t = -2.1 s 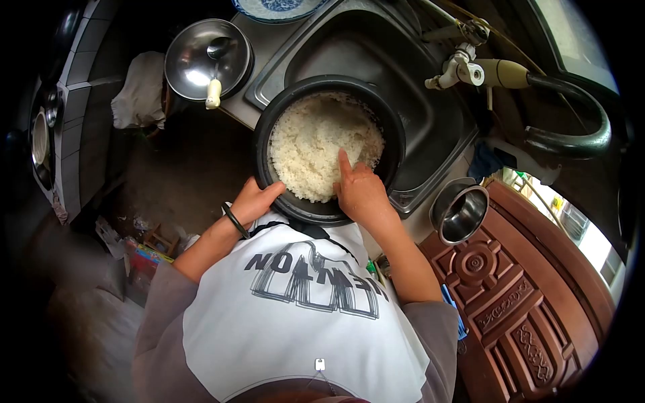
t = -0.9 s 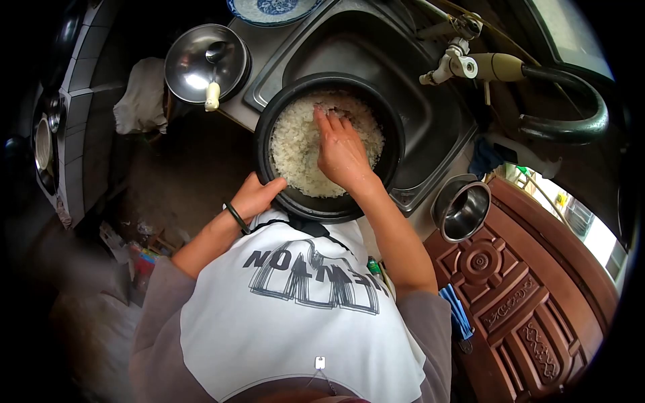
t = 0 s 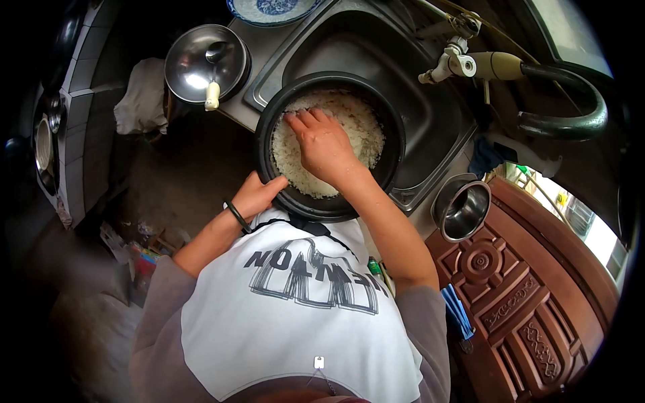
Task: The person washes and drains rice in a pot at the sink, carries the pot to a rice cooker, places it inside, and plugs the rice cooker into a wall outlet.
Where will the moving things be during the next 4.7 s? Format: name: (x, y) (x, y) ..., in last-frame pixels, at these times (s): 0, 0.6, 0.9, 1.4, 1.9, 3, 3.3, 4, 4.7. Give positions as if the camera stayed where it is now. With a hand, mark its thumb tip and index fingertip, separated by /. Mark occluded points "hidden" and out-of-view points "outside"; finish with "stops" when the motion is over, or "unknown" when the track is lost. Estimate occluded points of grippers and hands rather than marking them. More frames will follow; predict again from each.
black inner pot with rice: (330, 146) (331, 144) (331, 143) (339, 134) (380, 100) (372, 96) (379, 104) (385, 97) (388, 106)
left hand: (285, 181)/(288, 182) (286, 177)/(290, 178) (287, 179)/(290, 175) (299, 165)/(303, 165) (337, 120)/(333, 128) (330, 109)/(328, 117) (339, 113)/(335, 121) (342, 104)/(336, 112) (343, 111)/(340, 118)
right hand: (307, 141)/(293, 122) (338, 166)/(331, 137) (381, 159)/(377, 150) (377, 184)/(388, 169) (450, 120)/(475, 99) (396, 99)/(412, 91) (374, 84)/(388, 70) (380, 124)/(370, 106) (361, 86)/(362, 77)

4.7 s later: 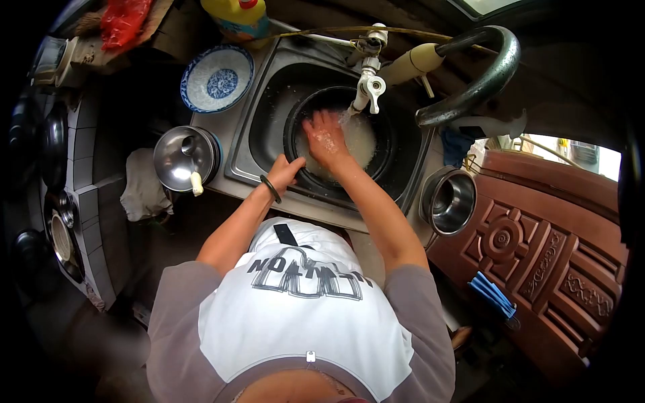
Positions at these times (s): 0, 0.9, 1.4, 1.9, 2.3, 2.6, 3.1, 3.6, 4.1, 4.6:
black inner pot with rice: (340, 141) (327, 136) (322, 134) (321, 134) (321, 134) (322, 134) (324, 148) (307, 192) (303, 202) (303, 203)
white tap handle: (374, 90) (374, 90) (374, 90) (372, 88) (370, 89) (370, 89) (361, 83) (370, 87) stops
left hand: (304, 160)/(304, 167) (295, 159)/(292, 167) (291, 156)/(283, 166) (290, 158)/(286, 166) (289, 158)/(284, 167) (288, 161)/(287, 167) (287, 176)/(289, 180) (271, 224)/(273, 222) (270, 235)/(272, 228) (270, 234)/(271, 231)
right hand: (313, 133)/(312, 124) (332, 156)/(321, 144) (352, 141)/(354, 140) (377, 120)/(369, 93) (381, 117)/(370, 94) (378, 117)/(369, 94) (347, 89)/(370, 85) (319, 198)/(317, 175) (328, 238)/(329, 234) (321, 205)/(320, 196)

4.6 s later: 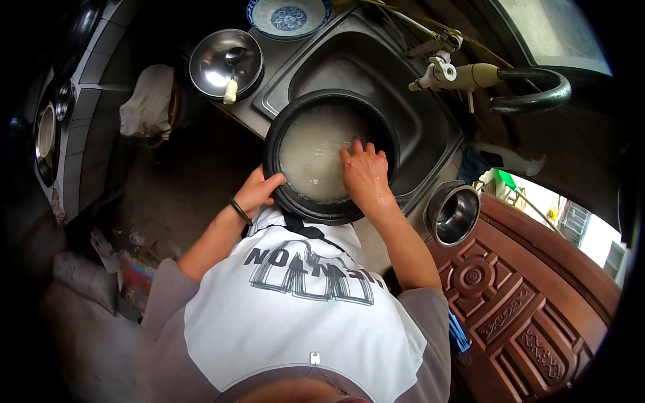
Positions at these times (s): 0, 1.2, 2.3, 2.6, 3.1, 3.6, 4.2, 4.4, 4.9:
black inner pot with rice: (331, 156) (330, 158) (316, 199) (324, 298) (296, 382) outside outside outside outside
left hand: (283, 177)/(285, 174) (286, 174)/(287, 173) (291, 171)/(274, 157) (320, 290)/(299, 264) (313, 383)/(312, 368) outside/(292, 401) outside outside outside
right hand: (348, 165)/(348, 157) (450, 185)/(451, 183) (354, 237)/(359, 237) (338, 323)/(338, 323) (284, 390)/(279, 390) outside outside outside outside

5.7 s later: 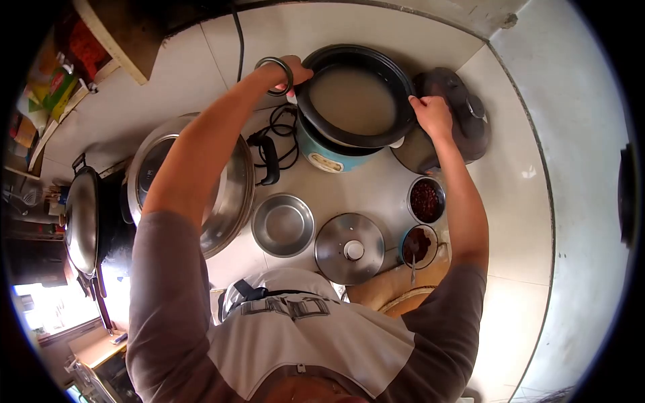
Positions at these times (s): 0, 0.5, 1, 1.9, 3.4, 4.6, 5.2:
black inner pot with rice: (356, 98) (345, 117) (343, 123) stops
left hand: (311, 73)/(294, 89) (310, 88)/(290, 103) (307, 99)/(291, 104) (225, 292)/(227, 274) (269, 256)/(266, 246) (263, 262)/(261, 251) (262, 265)/(260, 254)
right hand: (411, 98)/(417, 109) (395, 125)/(403, 136) (390, 128)/(401, 138) (359, 134)/(360, 122) (350, 142)/(346, 140) (331, 110)/(341, 116) (332, 106)/(339, 113)

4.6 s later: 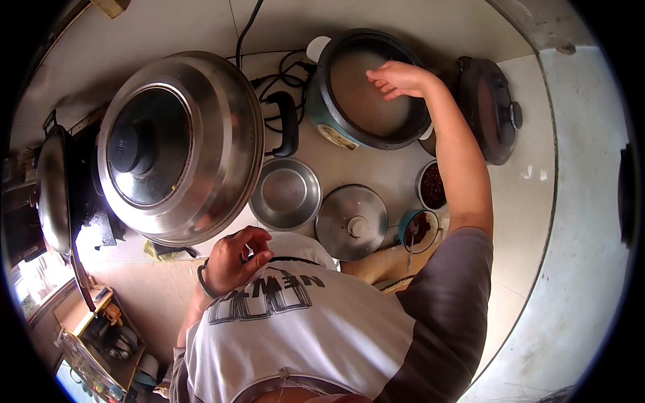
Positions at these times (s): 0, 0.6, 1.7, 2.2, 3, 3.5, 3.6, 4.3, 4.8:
black inner pot with rice: (374, 90) (374, 90) (376, 89) (378, 91) (370, 109) stops
black power plug with cord: hidden hidden hidden hidden (422, 54) (404, 67) (408, 71) outside hidden
left hand: (269, 254)/(266, 238) (268, 258)/(264, 242) (272, 260)/(267, 243) (275, 246)/(271, 230) (281, 231)/(281, 221) (283, 224)/(278, 214) (283, 224)/(278, 215) (278, 230)/(273, 220) (280, 240)/(275, 230)
right hand: (366, 72)/(372, 79) (370, 68)/(372, 76) (348, 125)/(364, 138) (347, 133)/(367, 139) (421, 49)/(423, 54) (407, 77)/(403, 74) (407, 79)/(404, 76) (424, 11)/(421, 5) outside

